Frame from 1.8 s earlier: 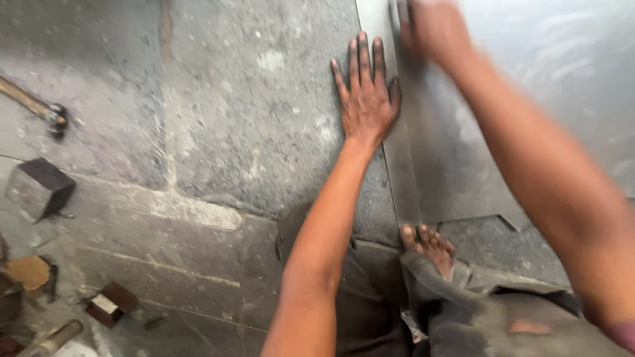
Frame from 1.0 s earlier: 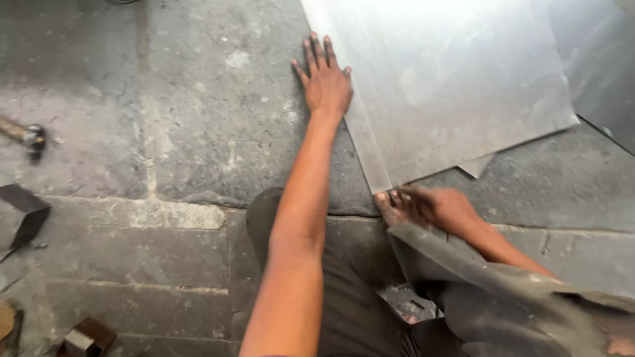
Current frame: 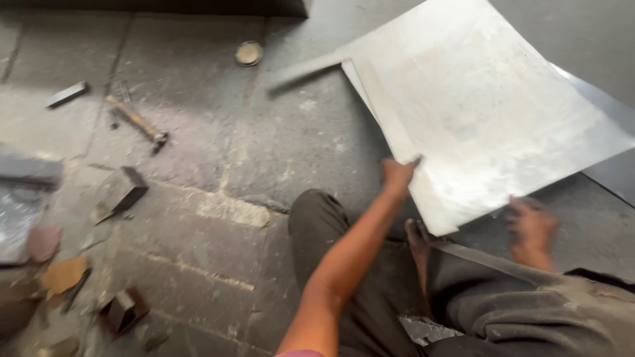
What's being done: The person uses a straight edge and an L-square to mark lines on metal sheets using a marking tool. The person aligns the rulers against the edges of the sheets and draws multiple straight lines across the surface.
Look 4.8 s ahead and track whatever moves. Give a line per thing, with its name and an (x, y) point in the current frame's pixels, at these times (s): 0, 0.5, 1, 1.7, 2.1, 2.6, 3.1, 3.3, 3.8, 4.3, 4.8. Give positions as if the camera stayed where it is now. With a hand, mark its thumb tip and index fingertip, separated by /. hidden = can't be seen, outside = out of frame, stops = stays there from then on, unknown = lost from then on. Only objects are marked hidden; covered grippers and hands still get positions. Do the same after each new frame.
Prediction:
steel L-square ruler: (389, 129) (393, 201) (335, 175) (429, 136) (427, 128) (429, 130) stops
rectangular metal sheet: (481, 114) (389, 136) (394, 134) (432, 166) stops
small yellow marking tool: (485, 229) (499, 203) (512, 177) (594, 217) (561, 196) (561, 179) (550, 155) (550, 154) (536, 185) (548, 155) (547, 166)
left hand: (422, 159)/(413, 163) (431, 206)/(425, 214) (370, 209)/(358, 203) (420, 152)/(396, 136) (424, 138)/(409, 120) (424, 141)/(409, 125) (425, 141)/(410, 124) (425, 142)/(410, 124) (423, 141)/(410, 123) (422, 143)/(407, 126) (420, 145)/(406, 128)
right hand: (510, 198)/(517, 197) (504, 145)/(508, 143) (491, 186)/(510, 181) (591, 220)/(588, 210) (557, 196)/(554, 192) (553, 181)/(554, 173) (541, 157)/(546, 151) (542, 154)/(545, 151) (534, 190)/(536, 186) (542, 155)/(543, 152) (538, 169)/(540, 165)

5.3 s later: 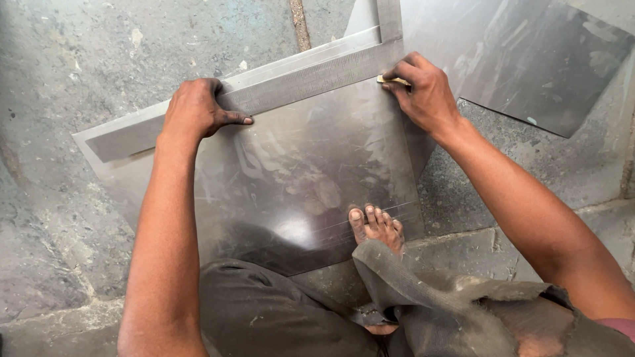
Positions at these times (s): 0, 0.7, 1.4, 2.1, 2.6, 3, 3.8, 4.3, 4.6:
steel L-square ruler: (250, 100) (254, 101) (253, 102) (253, 102) (254, 102) (255, 103) (257, 103) (244, 107) (219, 118)
small yellow marking tool: (393, 80) (397, 85) (384, 128) (382, 88) (380, 88) (374, 86) (378, 86) (376, 98) (346, 117)
left hand: (250, 126)/(220, 104) (252, 127)/(222, 104) (248, 130)/(223, 104) (249, 129)/(224, 103) (250, 130)/(224, 103) (250, 130)/(223, 103) (252, 130)/(224, 107) (213, 141)/(180, 120) (174, 152)/(143, 129)
right hand: (386, 85)/(388, 80) (387, 88)/(391, 79) (379, 136)/(381, 129) (374, 92)/(377, 84) (379, 89)/(377, 84) (381, 86)/(377, 86) (377, 89)/(378, 85) (373, 103)/(377, 97) (346, 119)/(354, 114)

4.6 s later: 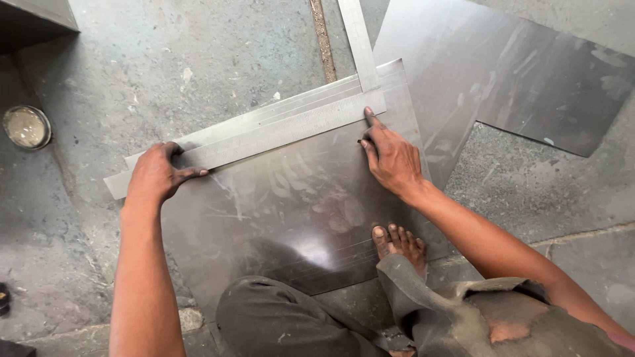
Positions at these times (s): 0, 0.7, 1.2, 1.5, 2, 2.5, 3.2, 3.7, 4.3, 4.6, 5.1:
steel L-square ruler: (248, 144) (252, 145) (260, 141) (259, 140) (257, 142) (255, 145) (257, 144) (257, 144) (262, 141) stops
small yellow marking tool: (365, 142) (365, 138) (327, 152) (303, 148) (297, 147) (316, 183) (293, 153) (287, 151) stops
right hand: (365, 144)/(372, 139) (367, 144)/(369, 138) (326, 159)/(323, 149) (299, 153)/(299, 147) (297, 150)/(298, 147) (314, 200)/(314, 189) (289, 158)/(290, 151) (290, 153)/(291, 151) (285, 157)/(285, 152) (285, 150)/(286, 149) (288, 150)/(289, 149)

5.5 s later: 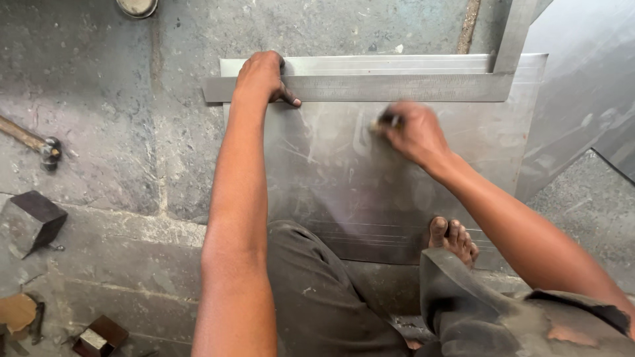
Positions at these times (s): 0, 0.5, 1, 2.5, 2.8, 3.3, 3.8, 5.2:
small yellow marking tool: (385, 124) (377, 103) (386, 106) (370, 106) (372, 106) (376, 108) (374, 111) hidden
right hand: (380, 137)/(384, 131) (379, 104)/(380, 101) (378, 115)/(381, 109) (371, 106)/(372, 105) (377, 179)/(385, 171) (370, 110)/(372, 106) (367, 115)/(369, 107) (357, 168)/(360, 160)

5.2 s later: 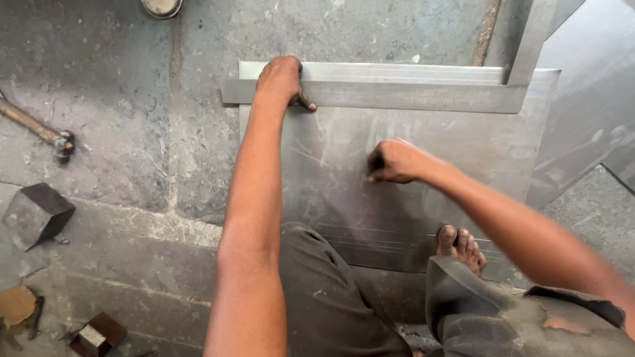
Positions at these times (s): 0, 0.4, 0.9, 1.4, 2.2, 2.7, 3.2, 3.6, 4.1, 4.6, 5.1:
steel L-square ruler: (372, 95) (372, 94) (373, 88) (374, 94) (244, 55) (258, 65) (319, 108) (339, 117) (353, 117) (350, 114) (347, 112)
rectangular metal sheet: (387, 170) (387, 170) (387, 170) (387, 170) (387, 170) (470, 117) (515, 147) (505, 171) stops
small yellow marking tool: hidden (374, 114) (375, 114) (375, 114) (527, 218) (617, 175) outside (471, 153) (462, 145) stops
left hand: (312, 109)/(293, 79) (313, 109)/(294, 77) (312, 107)/(292, 76) (314, 109)/(296, 76) (205, 115)/(165, 95) (207, 143)/(171, 134) (272, 146)/(239, 127) (290, 133)/(266, 108) (293, 137)/(270, 116) (321, 132)/(296, 113) (323, 133)/(299, 109)
right hand: (369, 173)/(372, 166) (367, 117)/(370, 110) (375, 162)/(381, 155) (371, 116)/(374, 112) (507, 213)/(518, 209) (582, 178)/(605, 187) outside (476, 154)/(475, 149) (464, 147)/(467, 149) stops

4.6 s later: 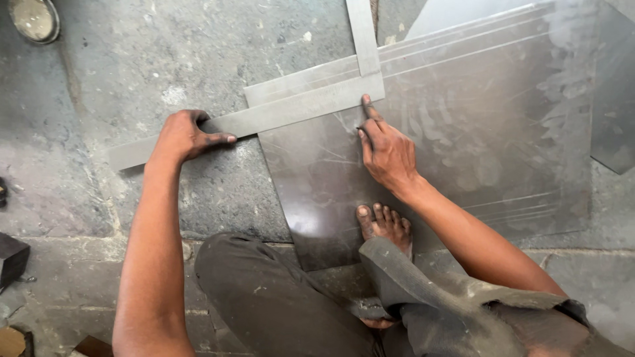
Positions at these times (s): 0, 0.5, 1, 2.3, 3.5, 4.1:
small yellow marking tool: (361, 131) (364, 129) (310, 134) (314, 151) (316, 174) (283, 132)
left hand: (232, 143)/(206, 128) (236, 143)/(209, 121) (237, 142)/(212, 123) (243, 144)/(217, 126) (246, 140)/(219, 118) (246, 141)/(218, 116)
right hand: (363, 133)/(370, 134) (366, 131)/(368, 133) (316, 136)/(312, 131) (312, 154)/(310, 149) (310, 178)/(310, 170) (292, 133)/(290, 134)

